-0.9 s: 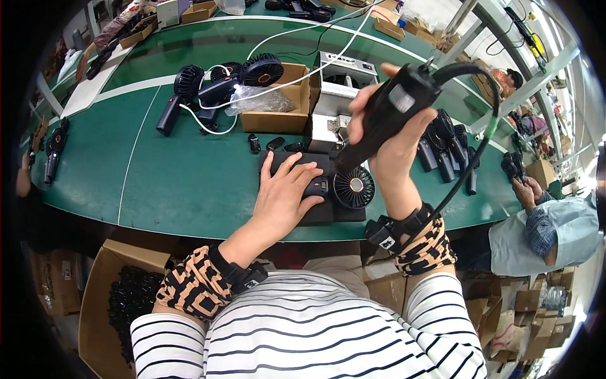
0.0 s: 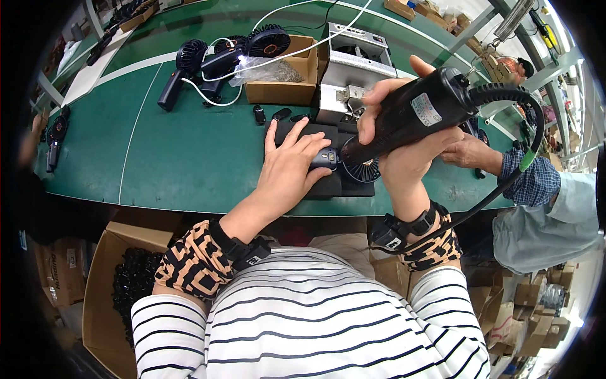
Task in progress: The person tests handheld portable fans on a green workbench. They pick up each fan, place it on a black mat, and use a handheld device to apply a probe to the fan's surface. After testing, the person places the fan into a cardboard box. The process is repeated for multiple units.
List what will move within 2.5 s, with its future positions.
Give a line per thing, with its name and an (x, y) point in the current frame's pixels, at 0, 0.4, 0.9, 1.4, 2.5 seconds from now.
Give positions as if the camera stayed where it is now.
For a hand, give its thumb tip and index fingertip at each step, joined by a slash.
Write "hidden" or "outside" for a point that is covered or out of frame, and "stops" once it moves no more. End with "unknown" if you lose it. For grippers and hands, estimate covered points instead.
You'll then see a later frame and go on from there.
black electric screwdriver: (409, 114) (404, 125) (402, 163) (440, 124) (471, 136)
dark navy handheld fan: (337, 160) (335, 160) (338, 157) (299, 127) (110, 119)
left hand: (325, 171)/(326, 142) (325, 173)/(328, 142) (323, 174)/(330, 142) (297, 156)/(285, 136) (119, 121)/(111, 107)
right hand: (474, 141)/(403, 54) (463, 150)/(400, 70) (439, 191)/(393, 101) (508, 139)/(448, 69) (513, 143)/(479, 92)

